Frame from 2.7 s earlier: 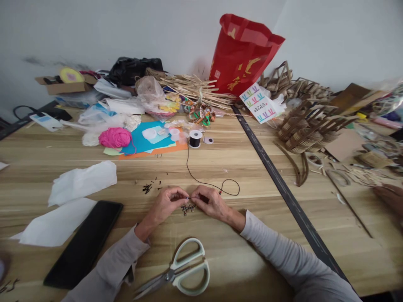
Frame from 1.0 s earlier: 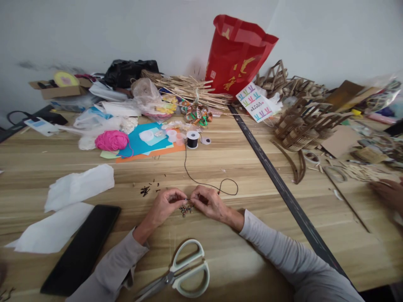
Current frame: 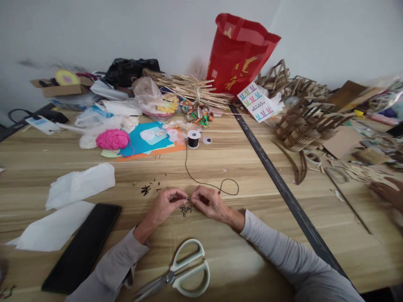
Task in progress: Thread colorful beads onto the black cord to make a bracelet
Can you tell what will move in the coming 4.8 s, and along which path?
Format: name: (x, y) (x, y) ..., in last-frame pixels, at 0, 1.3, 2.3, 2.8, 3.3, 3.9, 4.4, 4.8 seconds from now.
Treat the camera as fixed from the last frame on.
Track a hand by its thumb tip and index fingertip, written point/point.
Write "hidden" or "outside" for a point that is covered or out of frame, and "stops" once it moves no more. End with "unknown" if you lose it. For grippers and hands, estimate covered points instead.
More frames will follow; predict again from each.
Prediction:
black cord strung with beads: (191, 205) (192, 204) (192, 206) (192, 204) (193, 203) (193, 206) (198, 207) (204, 205)
right hand: (193, 201)/(193, 203) (193, 200)/(193, 202) (189, 206)/(191, 202) (191, 208)/(193, 204) (193, 203)/(194, 201) (193, 207)/(190, 204) (197, 205)/(196, 204) (207, 205)/(206, 203)

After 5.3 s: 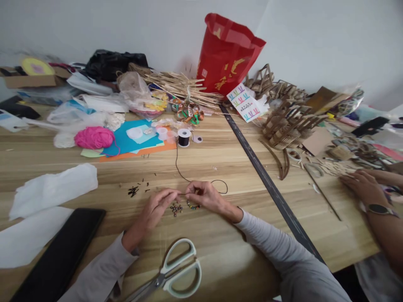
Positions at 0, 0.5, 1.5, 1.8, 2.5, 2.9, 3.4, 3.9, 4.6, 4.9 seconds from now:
left hand: (176, 193)/(181, 197) (180, 198)/(179, 202) (180, 198)/(179, 204) (179, 198)/(179, 204) (180, 202)/(181, 204) (180, 207)/(182, 208) (179, 208)/(180, 209) (180, 207)/(182, 209) (180, 206)/(183, 209) (183, 208)/(183, 211)

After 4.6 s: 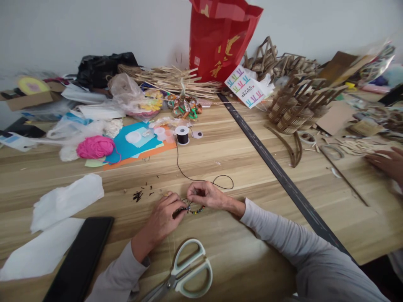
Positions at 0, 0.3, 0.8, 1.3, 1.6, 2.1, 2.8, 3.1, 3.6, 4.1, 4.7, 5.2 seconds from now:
left hand: (185, 208)/(187, 210) (187, 209)/(188, 212) (188, 211)/(189, 215) (182, 202)/(182, 204) (180, 202)/(180, 201) (181, 201)/(182, 204) (180, 203)/(184, 204) (185, 201)/(186, 204) stops

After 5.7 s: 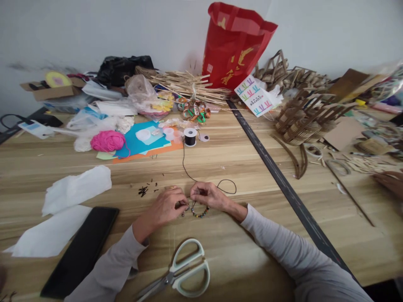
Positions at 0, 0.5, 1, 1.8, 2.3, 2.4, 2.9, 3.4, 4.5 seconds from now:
left hand: (186, 204)/(187, 207) (186, 204)/(187, 208) (184, 200)/(184, 203) stops

